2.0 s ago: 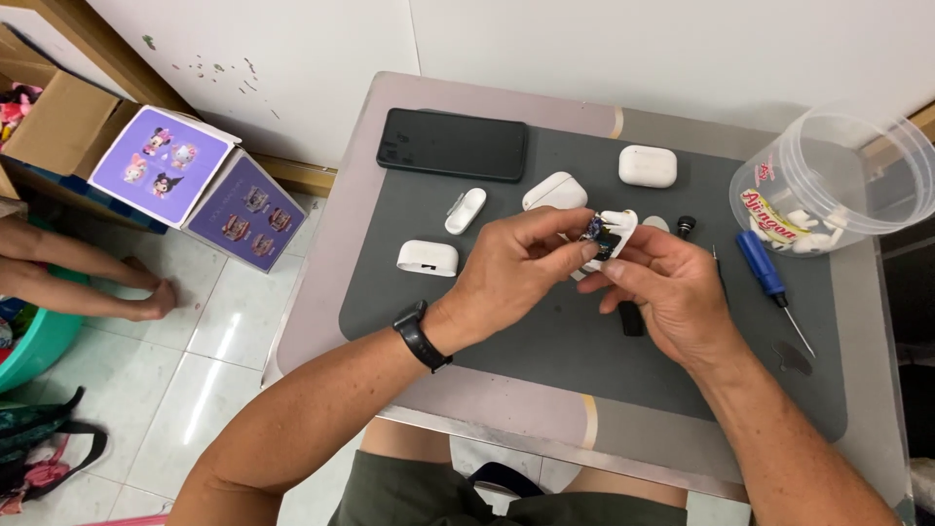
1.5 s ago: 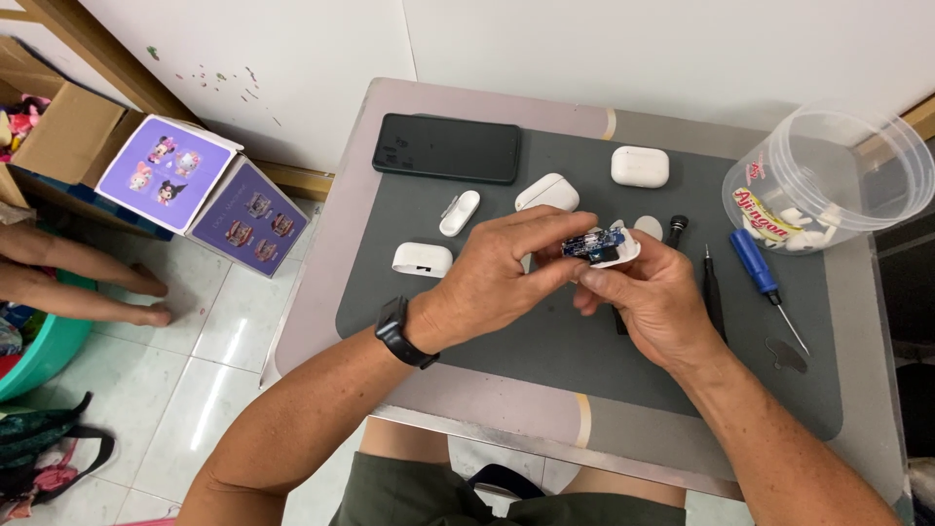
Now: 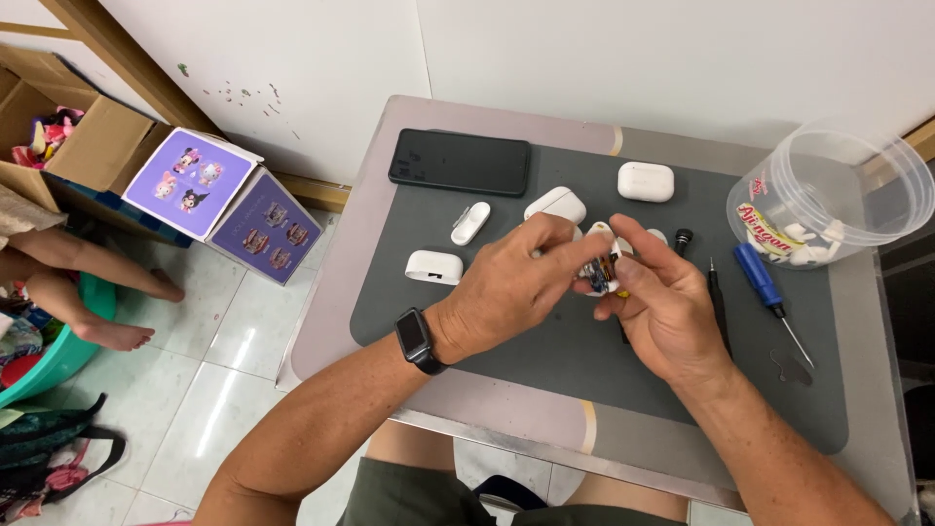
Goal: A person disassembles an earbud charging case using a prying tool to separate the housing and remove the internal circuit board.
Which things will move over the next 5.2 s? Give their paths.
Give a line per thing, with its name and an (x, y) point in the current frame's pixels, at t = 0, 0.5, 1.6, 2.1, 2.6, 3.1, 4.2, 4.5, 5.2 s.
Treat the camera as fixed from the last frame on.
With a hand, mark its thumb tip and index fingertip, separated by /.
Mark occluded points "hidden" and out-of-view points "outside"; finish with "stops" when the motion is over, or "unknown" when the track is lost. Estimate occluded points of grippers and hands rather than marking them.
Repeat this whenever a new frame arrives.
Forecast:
left hand: (576, 260)/(610, 238) (588, 266)/(583, 218) (575, 263)/(586, 222) (568, 260)/(582, 219) (571, 260)/(586, 218) (571, 264)/(591, 214) (576, 273)/(590, 211) (575, 272)/(587, 207) (573, 256)/(586, 219)
right hand: (627, 269)/(621, 222) (616, 258)/(616, 215) (602, 268)/(593, 249) (601, 269)/(597, 248) (603, 269)/(598, 246) (612, 267)/(601, 246) (596, 273)/(599, 245) (597, 272)/(597, 244) (610, 265)/(599, 236)

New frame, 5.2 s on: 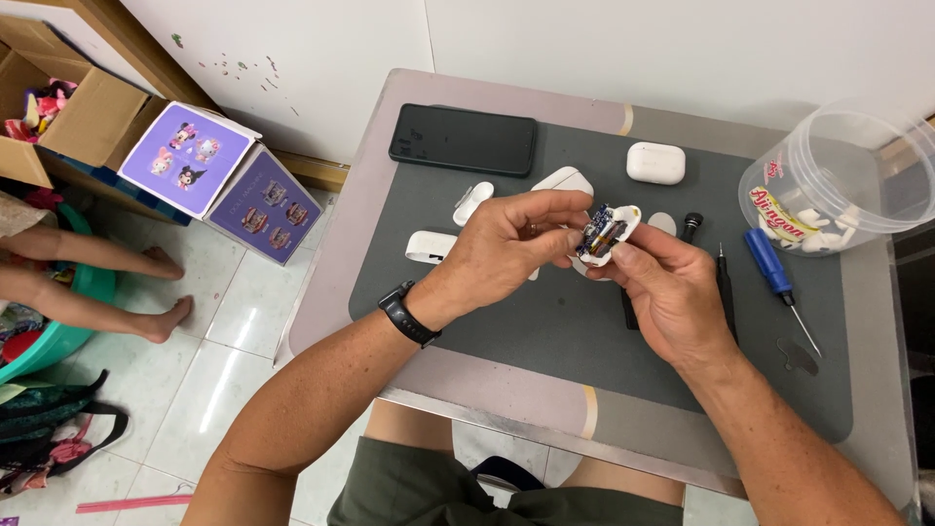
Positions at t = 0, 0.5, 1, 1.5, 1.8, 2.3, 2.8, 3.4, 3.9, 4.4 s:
left hand: (578, 239)/(593, 200) (590, 255)/(607, 214) (575, 240)/(601, 181) (573, 257)/(597, 215) (584, 253)/(605, 215) (588, 256)/(607, 214) (588, 255)/(604, 215) (590, 258)/(594, 217) (591, 257)/(591, 217) (577, 237)/(592, 210)
right hand: (616, 249)/(605, 219) (617, 253)/(607, 218) (632, 249)/(611, 224) (637, 241)/(605, 227) (608, 261)/(617, 224) (611, 262)/(622, 225) (611, 263)/(619, 226) (608, 261)/(612, 225) (642, 246)/(607, 229) (621, 257)/(606, 228)

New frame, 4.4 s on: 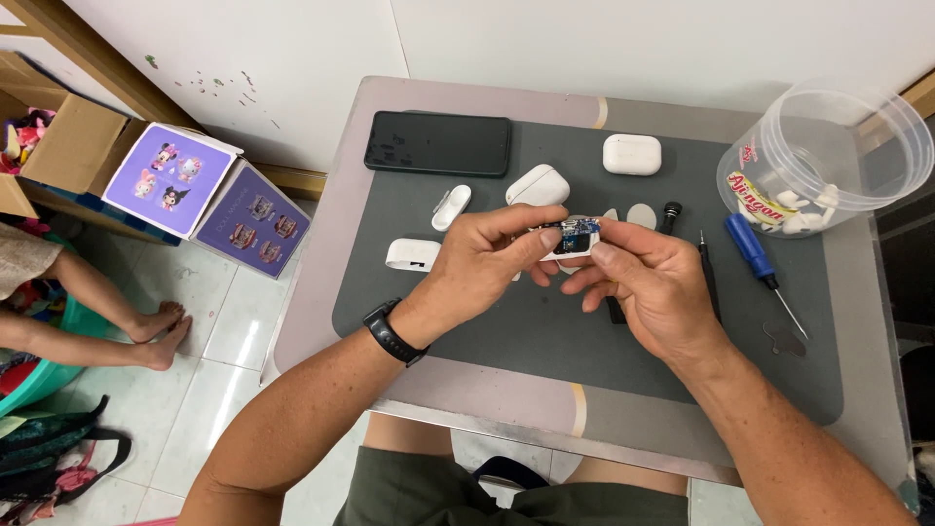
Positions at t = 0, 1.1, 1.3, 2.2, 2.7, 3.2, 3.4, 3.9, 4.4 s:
white earbud case insert with blue circuit board: (571, 237) (579, 246) (578, 247) (576, 241) (580, 252) stops
left hand: (551, 236)/(564, 208) (564, 257)/(580, 212) (564, 262)/(581, 214) (558, 252)/(578, 209) (559, 263)/(581, 221) (560, 262)/(583, 222) (571, 268)/(581, 219) (572, 266)/(586, 227) (572, 269)/(583, 227)
right hand: (598, 253)/(583, 224) (617, 255)/(602, 226) (620, 254)/(600, 224) (596, 263)/(596, 221) (616, 266)/(604, 227) stops

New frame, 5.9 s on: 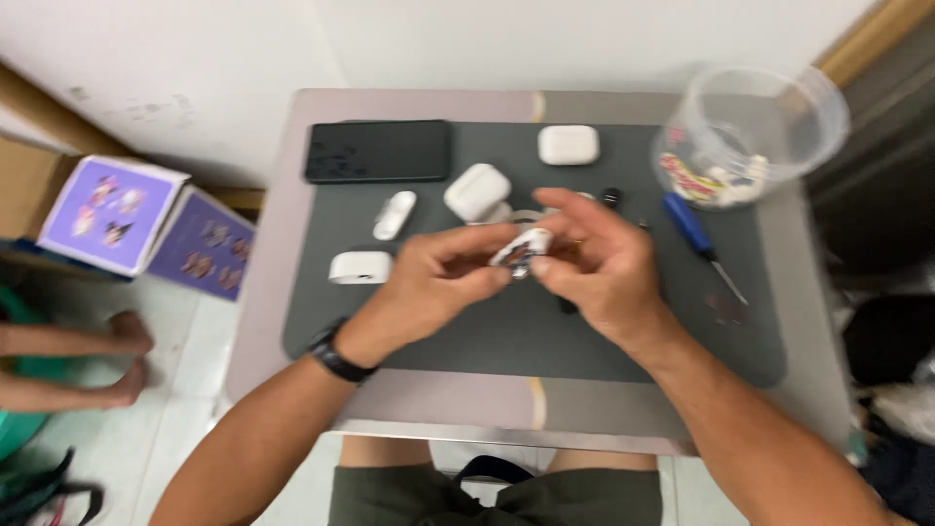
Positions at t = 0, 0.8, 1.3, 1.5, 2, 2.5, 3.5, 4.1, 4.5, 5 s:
white earbud case insert with blue circuit board: (522, 251) (519, 245) (500, 228) (501, 232) (512, 270) (478, 318) stops
clear plastic jar of earbuds: (745, 137) (745, 132) (780, 209) (778, 234) (788, 237) (795, 278) (724, 339) (727, 353) (723, 360) (733, 366)
left hand: (512, 272)/(520, 224) (497, 261)/(508, 209) (479, 243)/(488, 192) (482, 247)/(491, 195) (492, 286)/(509, 235) (458, 333)/(480, 304) (686, 295)/(689, 358) (693, 297)/(687, 367) (706, 315)/(710, 367) (712, 320)/(719, 368)
right hand: (532, 269)/(544, 193) (822, 160)/(797, 182) outside/(891, 125) outside/(885, 155) outside/(914, 179) outside (880, 301)/(830, 294) (888, 312)/(845, 308) (869, 319)/(832, 315) (887, 322)/(844, 321)

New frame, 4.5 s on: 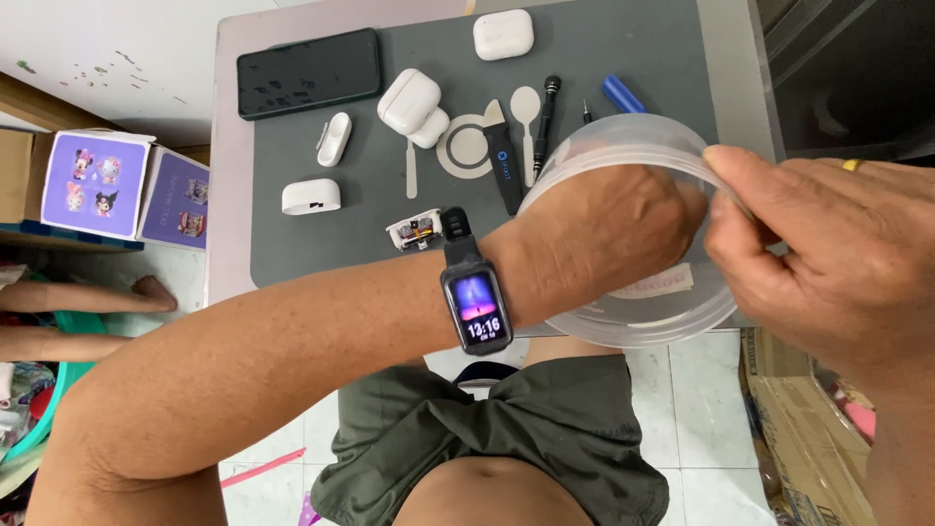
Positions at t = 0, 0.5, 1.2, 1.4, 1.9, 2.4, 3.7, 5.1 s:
clear plastic jar of earbuds: (634, 231) (644, 235) (644, 241) (654, 238) (648, 235) (644, 232) (649, 206) (680, 47)
left hand: (626, 191)/(630, 242) (637, 197)/(642, 242) (649, 205)/(646, 240) (648, 188)/(658, 249) (663, 196)/(694, 187) (643, 188)/(648, 207) (627, 208)/(605, 245) (414, 252)/(416, 208)
right hand: (759, 164)/(722, 165) (777, 164)/(733, 170) (785, 172)/(745, 174) (792, 172)/(754, 164) (793, 173)/(750, 164) (799, 171)/(754, 171) (788, 150)/(749, 147) unknown

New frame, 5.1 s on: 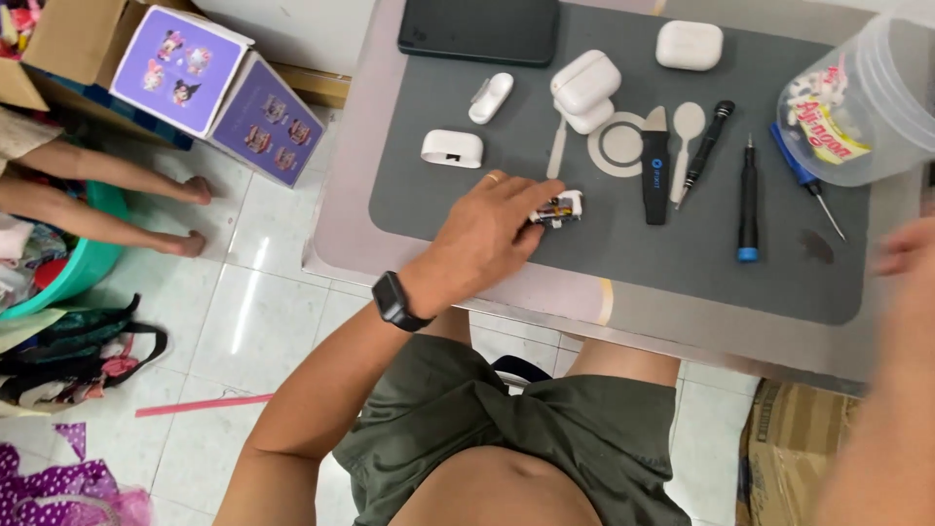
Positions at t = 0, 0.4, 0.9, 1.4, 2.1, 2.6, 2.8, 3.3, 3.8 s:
left hand: (537, 227)/(562, 185) (536, 210)/(552, 195) (535, 197)/(557, 182) (544, 213)/(560, 186) stops

